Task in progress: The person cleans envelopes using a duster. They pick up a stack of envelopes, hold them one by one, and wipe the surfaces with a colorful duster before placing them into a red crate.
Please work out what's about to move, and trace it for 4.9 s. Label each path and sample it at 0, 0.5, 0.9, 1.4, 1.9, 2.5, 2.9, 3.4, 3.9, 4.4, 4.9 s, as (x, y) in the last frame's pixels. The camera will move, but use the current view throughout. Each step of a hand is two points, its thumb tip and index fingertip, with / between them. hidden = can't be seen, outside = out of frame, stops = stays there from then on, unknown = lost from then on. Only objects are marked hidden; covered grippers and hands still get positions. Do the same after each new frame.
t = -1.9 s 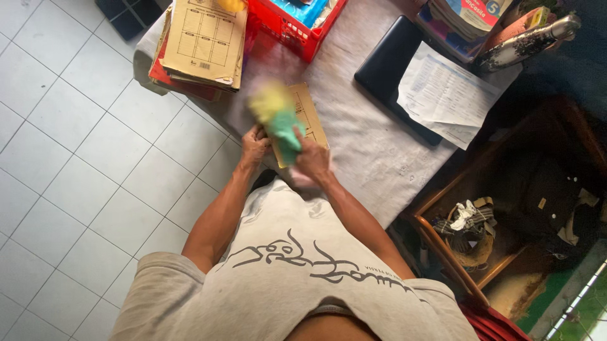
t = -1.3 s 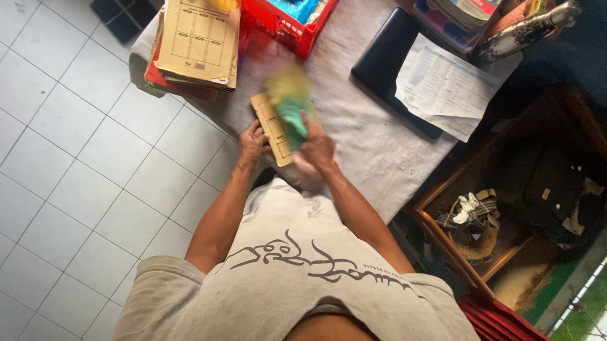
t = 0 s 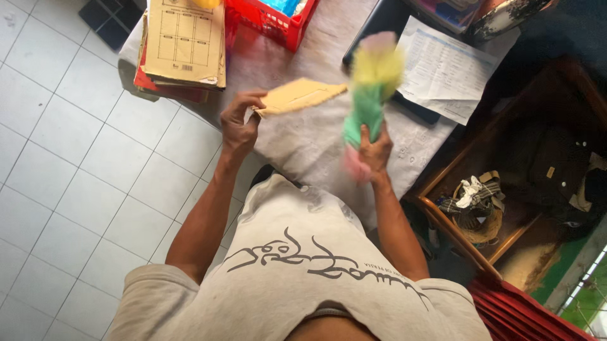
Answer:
multicolored feather duster: (368, 102) (293, 117) (319, 106) (309, 111) (341, 131) (339, 141) stops
brown paper envelope: (300, 96) (270, 120) (280, 115) (279, 115) (262, 76) outside outside outside outside outside hidden
left hand: (258, 112)/(263, 103) (262, 144)/(248, 126) (268, 142)/(257, 123) (264, 137)/(253, 118) (238, 106)/(225, 76) (195, 57)/(188, 37) (193, 61)/(174, 38) (193, 61)/(174, 38) (195, 64)/(176, 40) (189, 64)/(160, 41) (183, 75)/(152, 71)
right hand: (362, 125)/(375, 110) (300, 143)/(305, 120) (308, 129)/(316, 106) (312, 133)/(314, 108) (349, 129)/(355, 112) (338, 33)/(336, 22) outside outside outside (334, 116)/(338, 103) (327, 174)/(344, 145)

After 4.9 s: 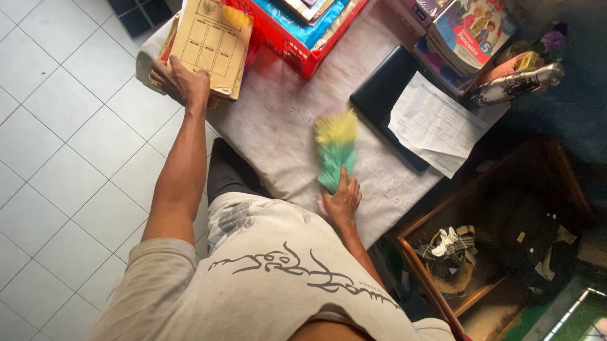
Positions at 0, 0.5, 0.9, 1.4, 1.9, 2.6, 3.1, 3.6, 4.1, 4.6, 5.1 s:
multicolored feather duster: (336, 159) (334, 159) (335, 156) (334, 155) (337, 153) (366, 150) (297, 142) (293, 134) (300, 131) (334, 126) (344, 134)
brown paper envelope with yellow stain: (213, 46) (213, 46) (213, 46) (207, 46) (203, 36) (295, 99) (316, 131) stops
left hand: (205, 71)/(177, 61) (202, 73)/(175, 63) (202, 70)/(162, 55) (234, 74)/(205, 54) (219, 64)/(209, 54) (263, 122)/(264, 108) (292, 155)/(296, 142) (290, 161)/(295, 140) stops
right hand: (323, 189)/(344, 164) (333, 191)/(343, 165) (335, 192)/(344, 164) (335, 191)/(344, 164) (336, 190)/(345, 164) (351, 172)/(362, 163) (312, 171)/(306, 146) (310, 162)/(313, 142) (315, 159)/(318, 140) (331, 153)/(342, 138) (337, 156)/(345, 140)

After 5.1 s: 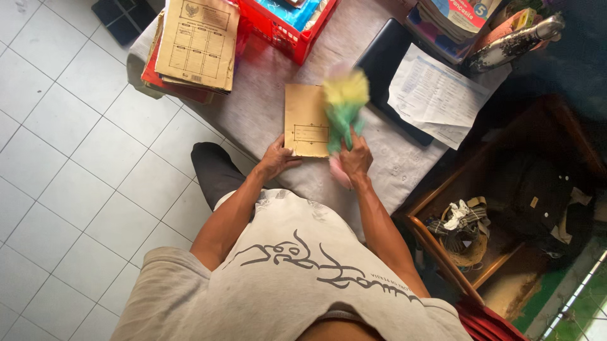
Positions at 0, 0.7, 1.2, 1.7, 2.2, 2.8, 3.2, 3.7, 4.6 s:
multicolored feather duster: (344, 118) (342, 118) (292, 121) (320, 111) (347, 116) (353, 117) (311, 124) (322, 111) (388, 124)
brown paper envelope with yellow stain: (311, 120) (311, 120) (314, 119) (308, 118) (311, 120) (313, 121) (313, 121) (309, 120) (314, 89)
left hand: (293, 151)/(293, 132) (293, 146)/(293, 132) (293, 147)/(294, 132) (292, 146)/(294, 132) (293, 146)/(293, 133) (294, 149)/(293, 133) (294, 154)/(294, 133) (292, 151)/(294, 133) (278, 129)/(282, 123)
right hand: (339, 141)/(345, 124) (339, 142)/(346, 123) (307, 147)/(310, 127) (324, 151)/(329, 126) (337, 139)/(346, 121) (343, 140)/(354, 124) (314, 151)/(315, 121) (321, 139)/(333, 119) (375, 150)/(391, 129)

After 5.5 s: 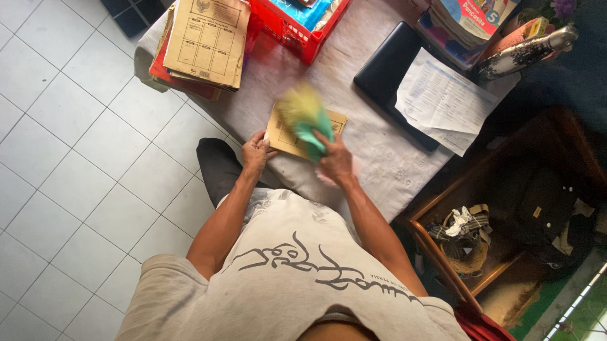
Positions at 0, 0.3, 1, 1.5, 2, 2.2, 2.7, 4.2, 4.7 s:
multicolored feather duster: (312, 129) (340, 114) (309, 107) (363, 128) (382, 114) (366, 113) (329, 127) (370, 146) (370, 146)
brown paper envelope with yellow stain: (303, 130) (304, 128) (304, 127) (296, 113) (314, 117) (315, 115) (307, 122) outside outside
left hand: (267, 140)/(266, 130) (268, 137)/(267, 130) (271, 135)/(269, 132) (269, 128)/(271, 118) (288, 146)/(293, 142) (283, 141)/(278, 128) (290, 142)/(290, 130) (230, 50)/(213, 22) (235, 51)/(216, 22)
right hand: (320, 153)/(314, 132) (329, 140)/(339, 120) (313, 143)/(316, 114) (356, 143)/(369, 125) (372, 136)/(388, 121) (357, 137)/(373, 118) (333, 150)/(336, 127) outside outside

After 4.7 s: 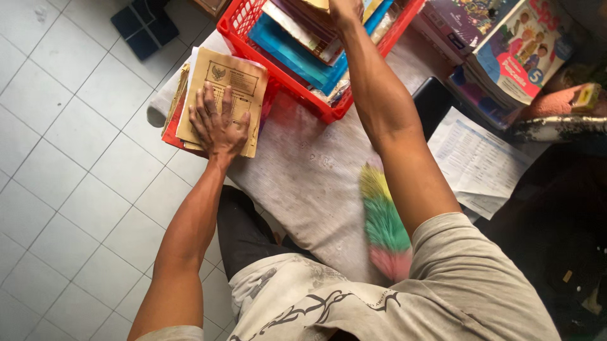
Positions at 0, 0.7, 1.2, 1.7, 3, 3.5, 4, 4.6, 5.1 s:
multicolored feather duster: (384, 221) (384, 221) (392, 221) (394, 212) (409, 203) (357, 179) (372, 178) (409, 198) (374, 193)
brown paper envelope with pages sticking out: (224, 102) (224, 102) (224, 102) (223, 94) (294, 146) (326, 169) (331, 171) (328, 164) (322, 181)
left hand: (248, 115)/(229, 87) (260, 113)/(228, 79) (255, 130)/(225, 95) (250, 121)/(225, 87) (266, 158)/(261, 137) (309, 174)/(312, 168) (315, 183)/(318, 170) (308, 183)/(308, 172) (294, 190)/(287, 173)
right hand: outside (320, 179)/(318, 169) (384, 242)/(387, 233) (390, 252)/(417, 243) (392, 239)/(406, 227) (349, 217)/(368, 194) (361, 212)/(375, 194) (397, 234)/(411, 218) (374, 232)/(392, 214)

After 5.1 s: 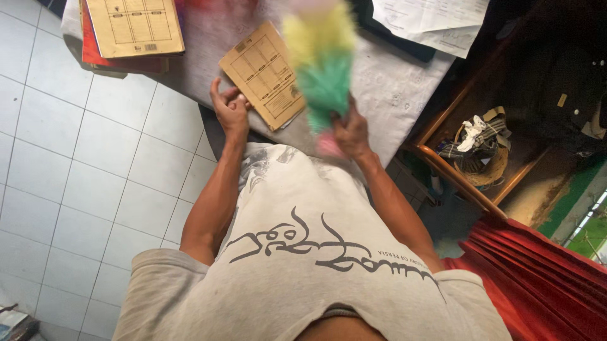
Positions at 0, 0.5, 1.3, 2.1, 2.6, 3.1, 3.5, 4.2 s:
multicolored feather duster: (323, 72) (279, 76) (267, 85) (317, 72) (299, 72) (295, 76) (276, 82) (331, 82)
brown paper envelope with pages sticking out: (267, 77) (272, 84) (276, 86) (260, 87) (267, 87) (266, 87) (271, 84) (235, 68)
left hand: (243, 97)/(227, 78) (251, 93)/(248, 85) (252, 93)/(250, 88) (238, 112)/(235, 100) (266, 112)/(257, 92) (257, 102)/(259, 97) (266, 111)/(260, 97) (226, 103)/(207, 73)
right hand: (333, 113)/(346, 88) (307, 101)/(302, 78) (300, 113)/(296, 86) (326, 108)/(337, 88) (310, 106)/(312, 82) (307, 111)/(307, 86) (303, 110)/(296, 84) (333, 110)/(349, 84)

